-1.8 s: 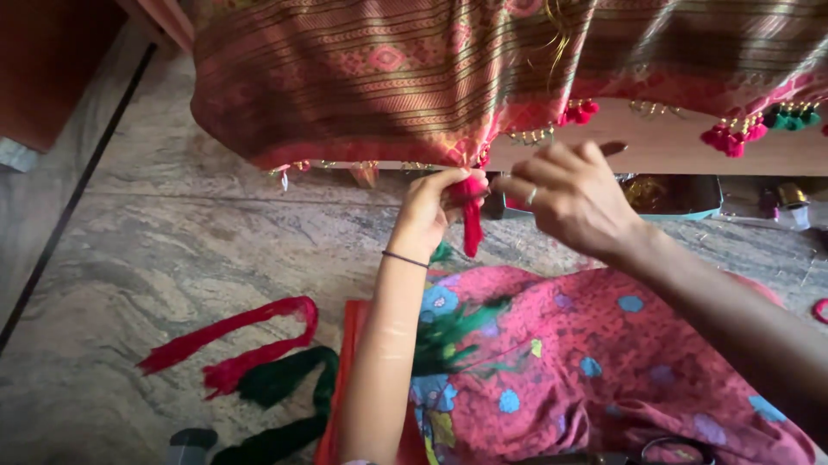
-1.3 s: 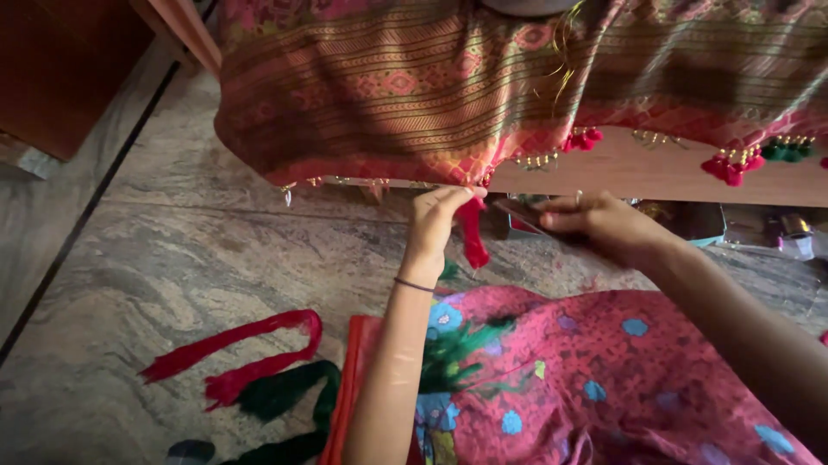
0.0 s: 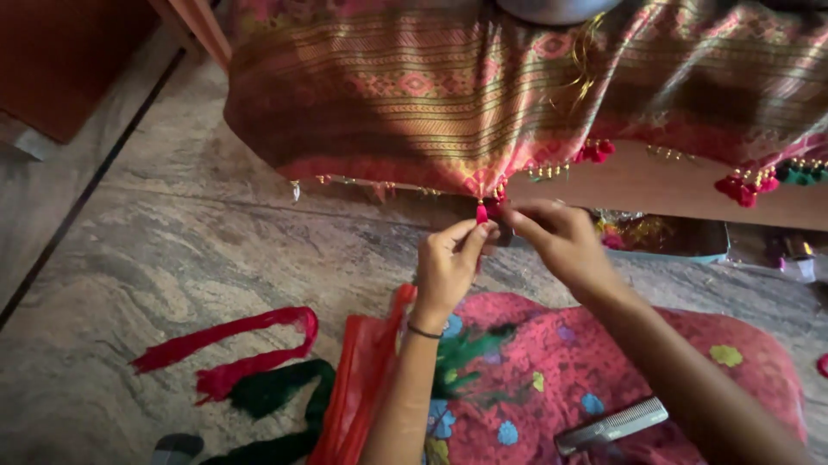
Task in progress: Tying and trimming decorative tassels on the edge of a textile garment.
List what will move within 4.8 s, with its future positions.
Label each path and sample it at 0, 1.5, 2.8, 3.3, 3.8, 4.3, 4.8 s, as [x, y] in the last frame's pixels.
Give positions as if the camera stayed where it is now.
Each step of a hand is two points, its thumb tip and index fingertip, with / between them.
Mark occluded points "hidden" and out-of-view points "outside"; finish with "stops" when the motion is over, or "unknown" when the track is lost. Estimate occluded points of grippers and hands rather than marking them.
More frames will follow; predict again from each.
long red thread tassel: [483, 220] [463, 239] [482, 235] [478, 249] [484, 237] [475, 246] [457, 207]
left hand: [486, 224]/[494, 224] [465, 216]/[470, 217] [473, 209]/[478, 209] [477, 209]/[483, 209] [479, 206]/[485, 208] [470, 210]/[481, 210] [458, 213]/[464, 213]
right hand: [516, 221]/[506, 216] [597, 136]/[593, 130] [635, 444]/[620, 428] outside outside [491, 213]/[486, 202] [441, 179]/[441, 176]

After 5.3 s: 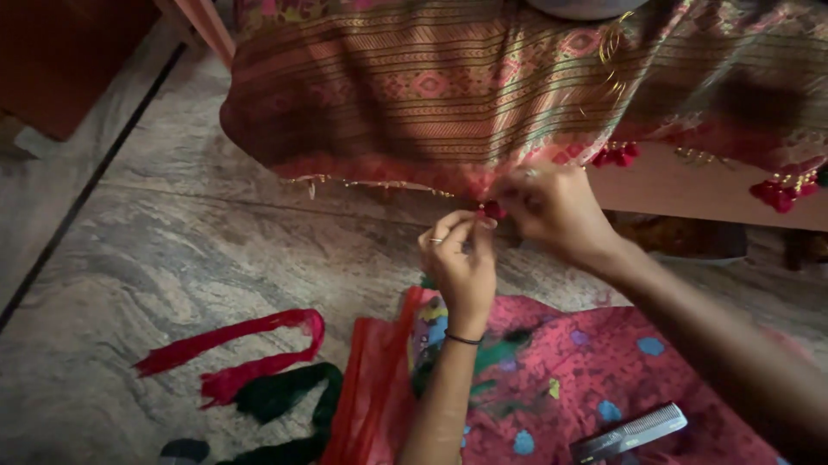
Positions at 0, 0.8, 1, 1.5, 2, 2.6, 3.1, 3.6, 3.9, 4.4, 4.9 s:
long red thread tassel: [492, 212] [482, 228] [483, 226] [488, 249] [489, 229] [492, 240] [503, 243] [501, 257] [504, 257] [495, 248] [502, 252]
left hand: [482, 224]/[487, 222] [484, 229]/[481, 225] [481, 230]/[483, 227] [484, 224]/[491, 225] [486, 231]/[487, 224] [489, 225]/[501, 226] [506, 223]/[498, 223] [500, 223]/[496, 227] [502, 226]/[494, 220] [486, 214]/[486, 210] [490, 219]/[486, 214]
right hand: [499, 208]/[490, 195] [462, 215]/[461, 201] [492, 224]/[478, 207] [529, 238]/[516, 223] [477, 217]/[469, 201] [496, 229]/[492, 219] [524, 224]/[515, 209] [512, 211]/[506, 214] [510, 211]/[505, 213] [516, 212]/[512, 214] [503, 216]/[505, 207]

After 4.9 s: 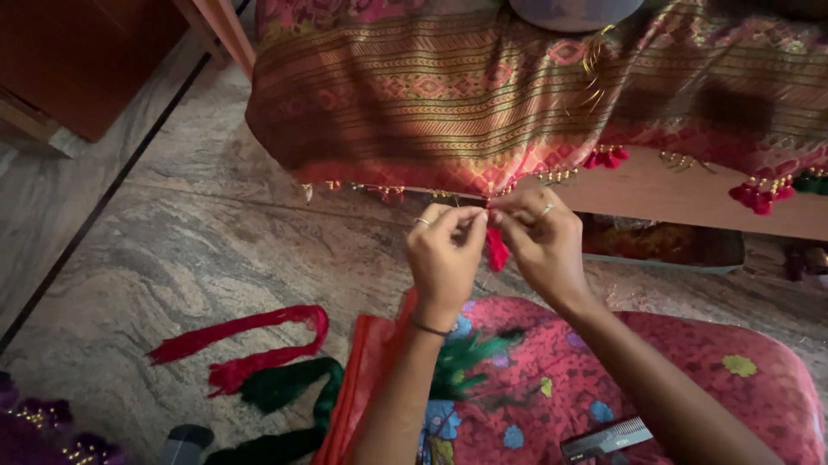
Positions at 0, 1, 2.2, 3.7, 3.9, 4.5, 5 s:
left hand: [484, 213]/[481, 208] [481, 205]/[484, 208] [473, 198]/[473, 199] [480, 177]/[501, 201] [485, 170]/[491, 201] [477, 167]/[487, 192] [510, 219]/[488, 212]
right hand: [497, 212]/[499, 203] [504, 219]/[505, 220] [498, 205]/[496, 193] [523, 167]/[519, 170] [517, 169]/[513, 173] [522, 180]/[521, 183] outside/[639, 456]

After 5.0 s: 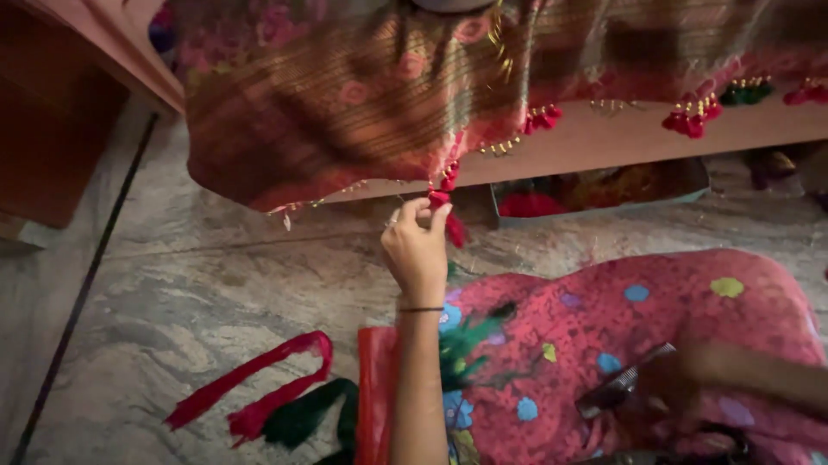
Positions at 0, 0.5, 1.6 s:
black-handled scissors: [673, 453] [639, 460] [529, 264]
long red thread tassel: [450, 221] [440, 228] [421, 233]
thin gold tying thread: hidden [418, 199] [400, 201]
left hand: [446, 203]/[426, 201] [412, 209]/[410, 208] [391, 211]/[396, 211]
right hand: [632, 405]/[625, 396] outside/[689, 459] [574, 290]/[594, 310]

